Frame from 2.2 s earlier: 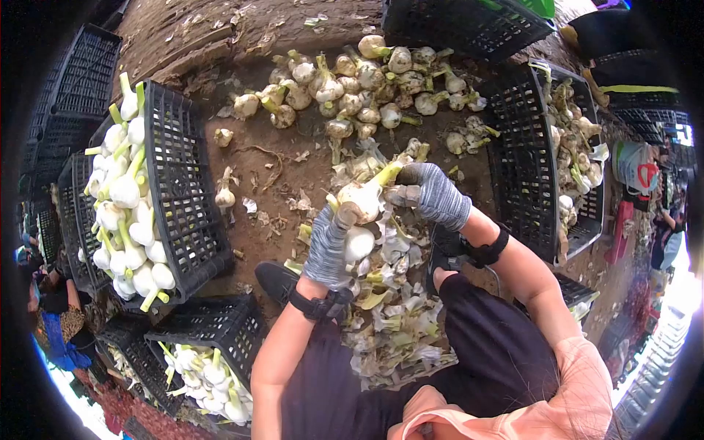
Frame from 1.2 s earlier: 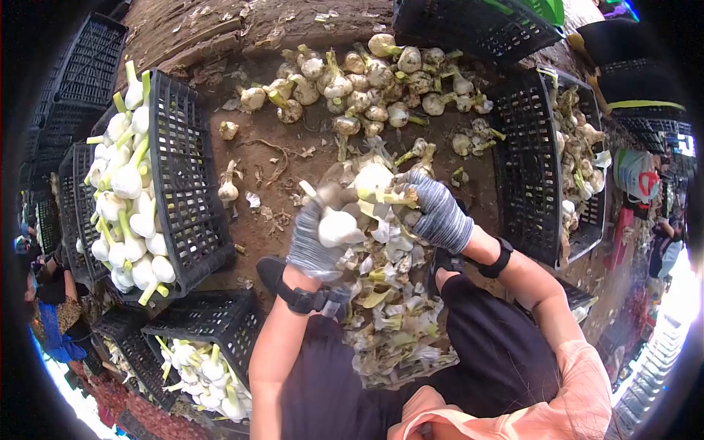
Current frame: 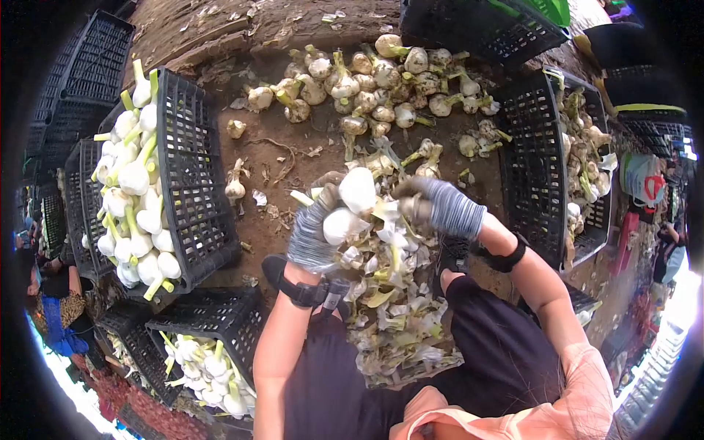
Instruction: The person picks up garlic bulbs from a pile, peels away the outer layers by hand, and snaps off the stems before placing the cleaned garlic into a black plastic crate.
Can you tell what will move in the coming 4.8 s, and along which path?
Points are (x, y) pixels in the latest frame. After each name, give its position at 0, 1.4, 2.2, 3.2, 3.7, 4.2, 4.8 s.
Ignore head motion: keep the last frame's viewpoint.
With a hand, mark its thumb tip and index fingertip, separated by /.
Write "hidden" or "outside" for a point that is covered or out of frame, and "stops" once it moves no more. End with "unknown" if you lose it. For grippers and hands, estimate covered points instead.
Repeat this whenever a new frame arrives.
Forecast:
white peeled garlic bulb: (340, 227) (349, 230) (360, 241) (144, 204) hidden hidden hidden
large garlic bulb with green stem: (357, 189) (366, 194) (370, 199) (134, 153) hidden hidden hidden
large garlic bulb with green stem: (353, 124) (353, 124) (353, 124) (353, 124) (353, 124) (355, 122) (388, 176)
left hand: (331, 191)/(342, 178) (341, 197)/(362, 189) (348, 203)/(368, 203) (124, 178)/(124, 169) (118, 109)/(99, 108) (370, 133)/(343, 111) (405, 199)/(377, 156)
right hand: (399, 207)/(398, 194) (395, 201)/(401, 182) (403, 196)/(394, 182) (397, 221)/(398, 212) (413, 198)/(415, 192) (400, 200)/(398, 185) (414, 174)/(404, 170)

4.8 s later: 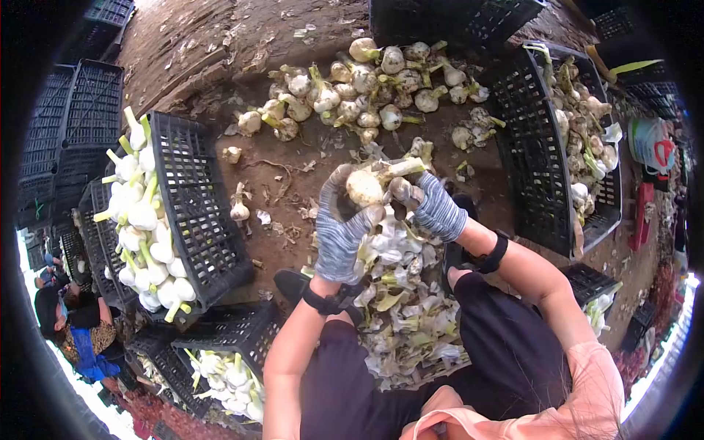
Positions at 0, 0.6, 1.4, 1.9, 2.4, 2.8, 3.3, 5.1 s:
large garlic bulb with green stem: (365, 187) (370, 198) (370, 202) (372, 207) (353, 191) (364, 191) (370, 194) (348, 195)
left hand: (380, 210)/(351, 169) (360, 206)/(366, 181) (365, 202)/(358, 188) (338, 213)/(345, 194) (325, 202)/(344, 189) (337, 202)/(348, 190) (346, 204)/(354, 195) (324, 205)/(328, 200)
right hand: (390, 182)/(384, 177) (397, 199)/(390, 185) (403, 195)/(393, 184) (394, 211)/(398, 203) (401, 215)/(405, 194) (384, 201)/(401, 182) (383, 201)/(384, 183) (370, 206)/(374, 186)

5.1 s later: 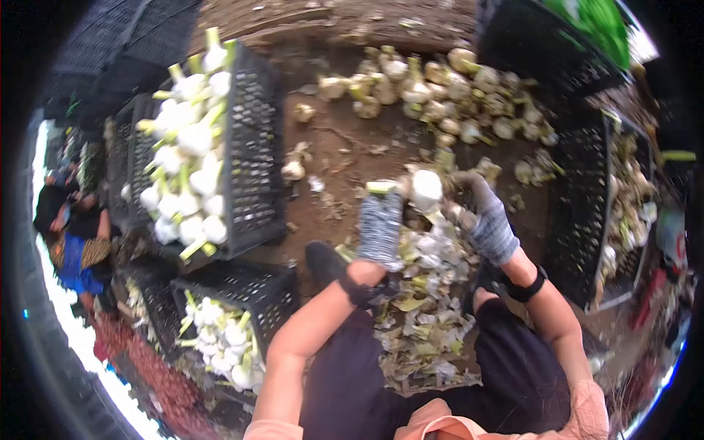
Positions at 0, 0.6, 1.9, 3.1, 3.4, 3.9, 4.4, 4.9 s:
large garlic bulb with green stem: (426, 188) (172, 186) (191, 187) stops
garlic bulb with green stem: hidden (481, 194) hidden (428, 208) (434, 203) (442, 217) (448, 215) (449, 222)
left hand: (402, 190)/(405, 187) (192, 164)/(167, 167) (450, 228)/(433, 184) (410, 191)/(436, 198) (448, 212)/(425, 180) (432, 203)/(428, 190) (434, 216)/(431, 198) (428, 218)/(442, 201)
right hand: (449, 206)/(455, 188) (471, 214)/(473, 199) (473, 245)/(472, 225) (450, 226)/(454, 206) (439, 221)/(450, 196) (463, 224)/(455, 216) (472, 206)/(468, 200) (450, 212)/(459, 194)

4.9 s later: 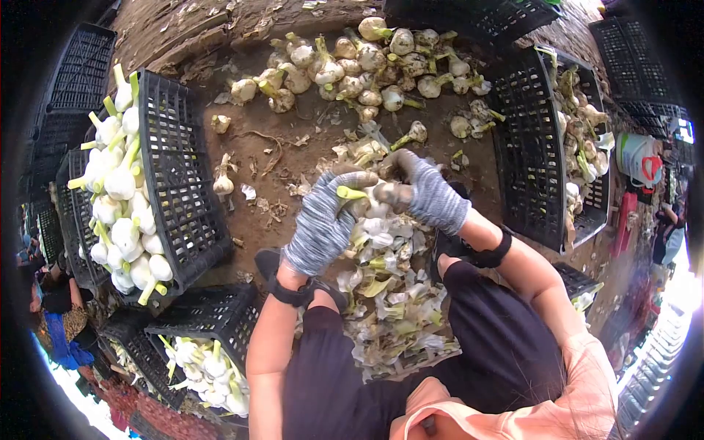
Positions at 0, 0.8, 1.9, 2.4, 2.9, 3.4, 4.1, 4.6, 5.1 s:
garlic bulb with green stem: (377, 200) (365, 184) (358, 220) (367, 217) (351, 226) (365, 218) (362, 230) (355, 224) (347, 224)
small garlic bulb with long green stem: (417, 132) (417, 132) (422, 136) (377, 169) (366, 184) (365, 180) (382, 190) (383, 188) (377, 187)
left hand: (356, 200)/(366, 179) (338, 180)/(346, 172) (369, 194)/(363, 182) (392, 186)/(373, 151) (344, 165)/(384, 175) (379, 191)/(361, 161) (375, 203)/(368, 166) (370, 201)/(371, 179) (362, 202)/(358, 183)
right hand: (380, 188)/(387, 166) (420, 249)/(409, 247) (417, 130)/(424, 119) (394, 156)/(389, 159) (399, 186)/(389, 169) (384, 180)/(380, 155) (401, 163)/(393, 154) (397, 175)/(392, 167) (404, 174)/(405, 158)

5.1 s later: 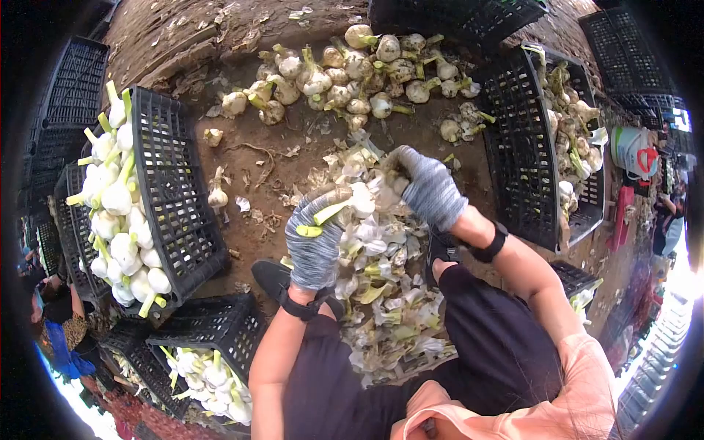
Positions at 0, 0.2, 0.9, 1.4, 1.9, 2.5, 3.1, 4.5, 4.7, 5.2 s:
garlic bulb with green stem: (336, 234) (339, 234) (345, 237) (322, 258) (205, 425) hidden hidden hidden hidden hidden
small garlic bulb with long green stem: (361, 198) (363, 198) (362, 202) (337, 222) (188, 408) hidden hidden hidden hidden hidden
left hand: (350, 212)/(345, 194) (346, 209)/(347, 195) (348, 216)/(345, 197) (318, 229)/(320, 215) (187, 415)/(179, 411) (156, 391)/(149, 393) (341, 196)/(328, 166) (360, 200)/(345, 164) (341, 193)/(337, 163) (314, 170)/(324, 175)
right hand: (392, 182)/(393, 166) (382, 185)/(385, 172) (377, 207)/(373, 180) (378, 225)/(378, 204) (389, 218)/(381, 208) (411, 167)/(404, 157) (355, 139)/(352, 130) (364, 172)/(364, 167) (370, 180)/(367, 167) (374, 200)/(370, 185)

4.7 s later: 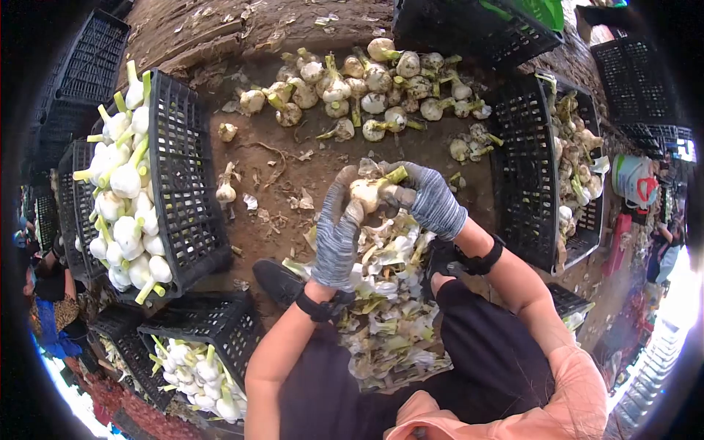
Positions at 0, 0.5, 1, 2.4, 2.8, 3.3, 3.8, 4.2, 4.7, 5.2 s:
small garlic bulb with green stem: (366, 194) (359, 206) (376, 216) (372, 243) (382, 237) (380, 238) (358, 235) (367, 240) (347, 236) (355, 234)
small garlic bulb with green stem: (459, 150) (459, 150) (459, 150) (468, 152) (385, 198) (381, 207) (368, 204) (379, 207) (386, 189) (381, 212)
left hand: (359, 201)/(355, 172) (331, 176)/(340, 182) (368, 210)/(363, 197) (387, 214)/(386, 198) (411, 221)/(389, 180) (409, 225)/(385, 182) (345, 190)/(378, 196) (386, 211)/(377, 187) (350, 202)/(344, 188) (370, 205)/(368, 197)
right hand: (385, 191)/(382, 178) (386, 210)/(383, 196) (394, 202)/(386, 187) (464, 156)/(467, 149) (402, 177)/(398, 178) (398, 195)/(395, 188) (402, 209)/(398, 201) (402, 202)/(398, 190) (411, 188)/(409, 172) (422, 183)/(413, 174)

